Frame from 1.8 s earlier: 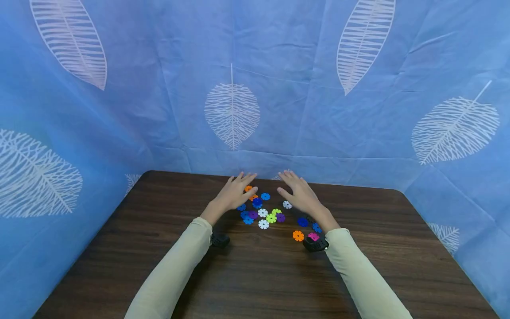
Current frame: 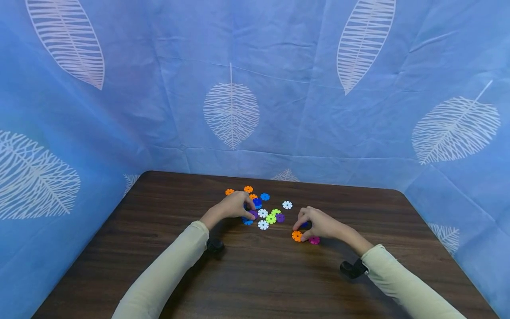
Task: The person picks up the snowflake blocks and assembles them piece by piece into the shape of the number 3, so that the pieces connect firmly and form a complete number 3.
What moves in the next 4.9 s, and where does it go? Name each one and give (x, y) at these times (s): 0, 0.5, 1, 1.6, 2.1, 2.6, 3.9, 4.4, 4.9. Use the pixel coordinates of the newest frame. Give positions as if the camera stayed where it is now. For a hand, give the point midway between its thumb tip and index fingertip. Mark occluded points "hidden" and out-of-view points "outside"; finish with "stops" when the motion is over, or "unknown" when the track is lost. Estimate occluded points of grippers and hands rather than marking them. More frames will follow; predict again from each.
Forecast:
purple snowflake block: (253, 214) (253, 214) (256, 204) (262, 189) (264, 183) stops
orange snowflake block: (297, 236) (295, 235) (286, 221) (278, 192) (276, 180) (275, 180) (274, 185) stops
left hand: (261, 215) (259, 213) (262, 201) (267, 186) (269, 180) stops
right hand: (301, 235) (300, 234) (292, 220) (284, 191) (283, 181) (283, 180) (282, 185) stops

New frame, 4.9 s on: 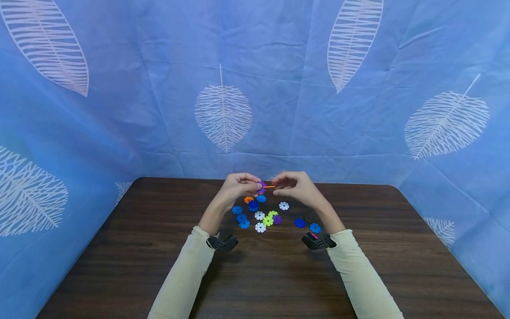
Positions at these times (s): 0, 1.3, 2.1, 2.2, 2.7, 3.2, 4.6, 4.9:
dark blue snowflake block: (300, 222) (299, 222) (285, 189) (283, 182) (278, 179) stops
right hand: (279, 188) (305, 223) (290, 186) (288, 179) (285, 176) stops

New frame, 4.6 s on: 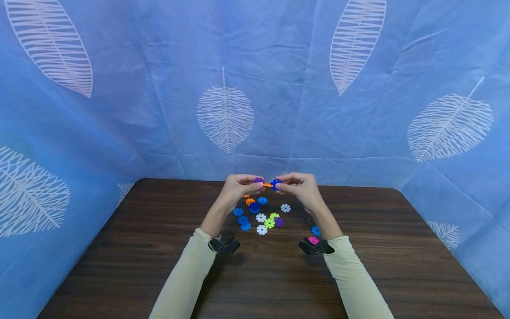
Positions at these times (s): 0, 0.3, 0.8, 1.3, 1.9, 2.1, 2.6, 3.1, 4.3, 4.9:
purple snowflake block: (259, 183) (260, 182) (260, 188) (258, 196) (254, 195) (252, 193) (252, 192) (252, 193) (247, 196) (250, 197)
orange snowflake block: (267, 185) (268, 183) (268, 185) hidden hidden hidden hidden hidden (251, 192) (253, 192)
dark blue snowflake block: (276, 184) (276, 182) (274, 184) (272, 187) (267, 184) (264, 183) (264, 183) (264, 183) (259, 183) (260, 184)
pink snowflake block: (313, 240) (313, 240) (313, 240) (313, 240) (313, 240) (313, 240) (313, 240) (312, 242) (280, 206) (270, 186)
right hand: (283, 182) (283, 180) (282, 180) (280, 183) (282, 185) (287, 197) (304, 229) (316, 242) (285, 204) (277, 184)

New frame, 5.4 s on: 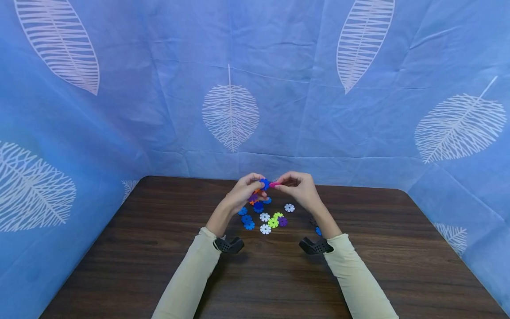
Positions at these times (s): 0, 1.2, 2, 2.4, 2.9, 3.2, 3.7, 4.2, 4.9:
light blue snowflake block: (319, 231) (319, 231) (319, 231) (319, 231) (319, 231) (321, 231) (316, 231) (308, 226) (298, 216)
right hand: (282, 185) (281, 186) (277, 184) (286, 197) (317, 223) (325, 232) (320, 233) (313, 226) (303, 214)

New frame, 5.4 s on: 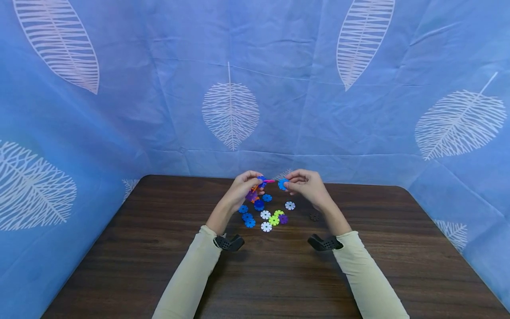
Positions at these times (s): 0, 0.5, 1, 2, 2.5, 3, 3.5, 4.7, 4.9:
dark blue snowflake block: (262, 182) (261, 181) (262, 186) (260, 177) (261, 177) (260, 179) (257, 180) (252, 179) (253, 179)
light blue snowflake block: (283, 184) (279, 182) (278, 180) (277, 181) (277, 181) (277, 180) (274, 183) (269, 179) (270, 180)
right hand: (291, 182) (287, 179) (284, 177) (285, 179) (285, 179) (284, 178) (282, 180) (287, 210) (289, 217)

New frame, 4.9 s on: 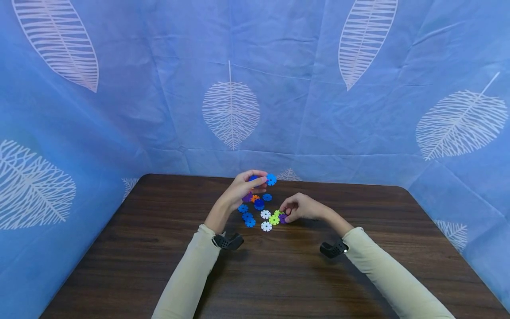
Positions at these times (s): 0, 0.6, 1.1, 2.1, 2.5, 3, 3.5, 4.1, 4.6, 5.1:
purple snowflake block: (247, 198) (246, 198) (246, 198) (246, 198) (246, 198) (249, 201) (250, 207) stops
orange snowflake block: hidden hidden hidden (250, 190) (250, 190) (251, 192) (250, 199) stops
dark blue snowflake block: (253, 179) (253, 181) (252, 180) (254, 183) (254, 184) (254, 186) (252, 191) stops
purple snowflake block: (284, 219) (284, 220) (285, 219) (277, 179) (276, 179) (276, 179) (274, 180) stops
right hand: (289, 216) (290, 221) (290, 219) (284, 179) (283, 178) (282, 178) (279, 180) stops

